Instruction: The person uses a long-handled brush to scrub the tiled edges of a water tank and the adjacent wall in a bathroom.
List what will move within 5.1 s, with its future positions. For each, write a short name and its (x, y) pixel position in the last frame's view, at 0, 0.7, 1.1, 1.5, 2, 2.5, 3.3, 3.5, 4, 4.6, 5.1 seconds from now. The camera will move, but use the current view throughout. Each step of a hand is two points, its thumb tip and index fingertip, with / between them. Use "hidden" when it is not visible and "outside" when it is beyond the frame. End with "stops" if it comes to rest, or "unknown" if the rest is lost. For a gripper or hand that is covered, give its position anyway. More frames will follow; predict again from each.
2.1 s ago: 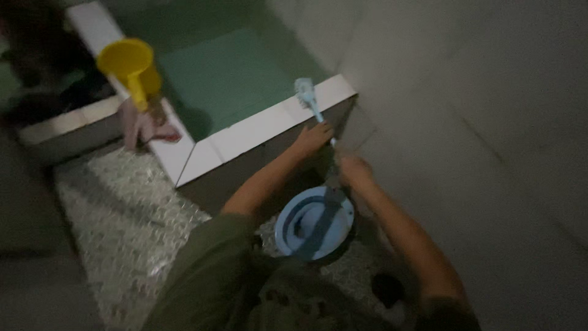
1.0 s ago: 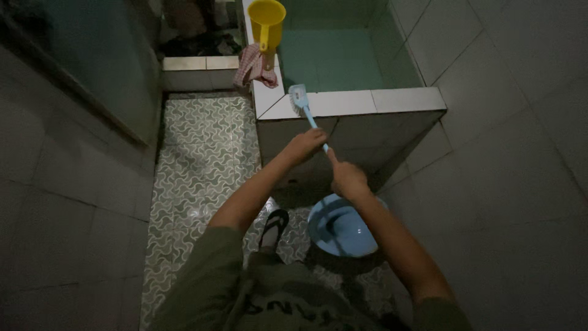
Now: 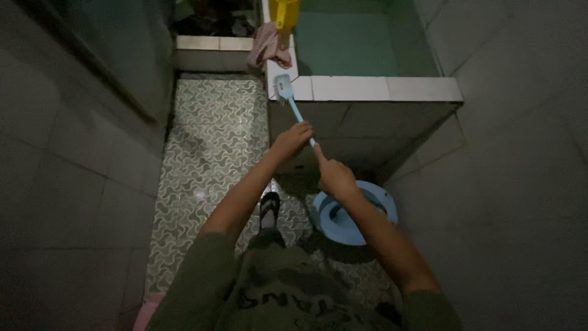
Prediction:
light blue long-handled scrub brush: (301, 121) (279, 115) (207, 120) (81, 108) (50, 126) (51, 126) (44, 118) (47, 126) (55, 123) (74, 124) (205, 87)
left hand: (306, 142)/(311, 134) (289, 135)/(291, 133) (221, 141)/(224, 134) (106, 130)/(112, 118) (88, 155)/(81, 142) (99, 151)/(93, 146) (86, 143)/(80, 142) (89, 151)/(84, 149) (92, 149)/(88, 144) (119, 141)/(118, 138) (225, 117)/(229, 99)
right hand: (328, 175)/(320, 142) (301, 174)/(295, 138) (243, 167)/(235, 139) (130, 157)/(124, 130) (121, 177)/(110, 152) (128, 171)/(105, 149) (121, 170)/(106, 146) (123, 176)/(106, 152) (128, 175)/(115, 152) (134, 157)/(108, 132) (236, 133)/(228, 105)

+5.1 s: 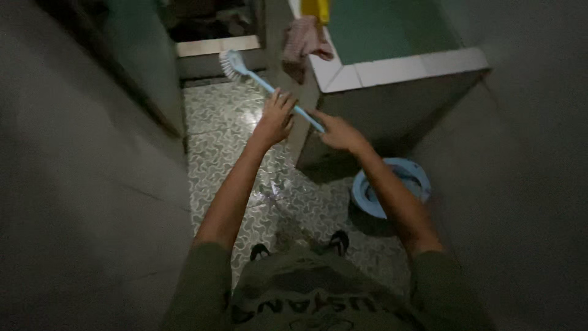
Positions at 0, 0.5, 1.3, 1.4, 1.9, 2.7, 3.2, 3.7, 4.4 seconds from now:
light blue long-handled scrub brush: (274, 92) (359, 100) (380, 101) (386, 94) (404, 88) (384, 100) (375, 96) (378, 106) (424, 125)
left hand: (291, 120)/(294, 100) (357, 121)/(366, 112) (382, 127)/(386, 116) (385, 119)/(390, 109) (397, 117)/(400, 106) (382, 125)/(388, 116) (373, 123)/(376, 117) (379, 130)/(383, 123) (411, 134)/(420, 125)
right hand: (314, 133)/(303, 106) (379, 151)/(374, 121) (399, 153)/(397, 120) (401, 148)/(399, 116) (412, 142)/(418, 110) (411, 155)/(404, 120) (395, 153)/(392, 122) (406, 167)/(400, 135) (429, 140)/(427, 127)

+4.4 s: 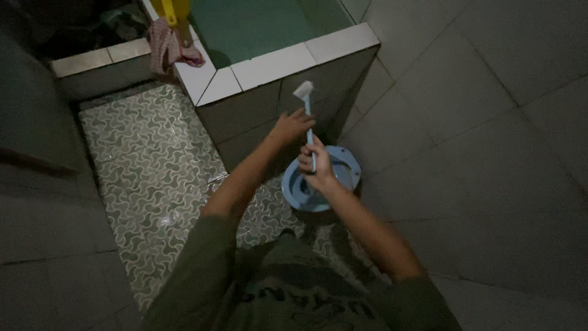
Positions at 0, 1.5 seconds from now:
light blue long-handled scrub brush: (310, 127) (259, 72)
left hand: (304, 135)/(311, 124) (238, 90)/(242, 81)
right hand: (309, 146)/(310, 130) (254, 98)/(238, 69)

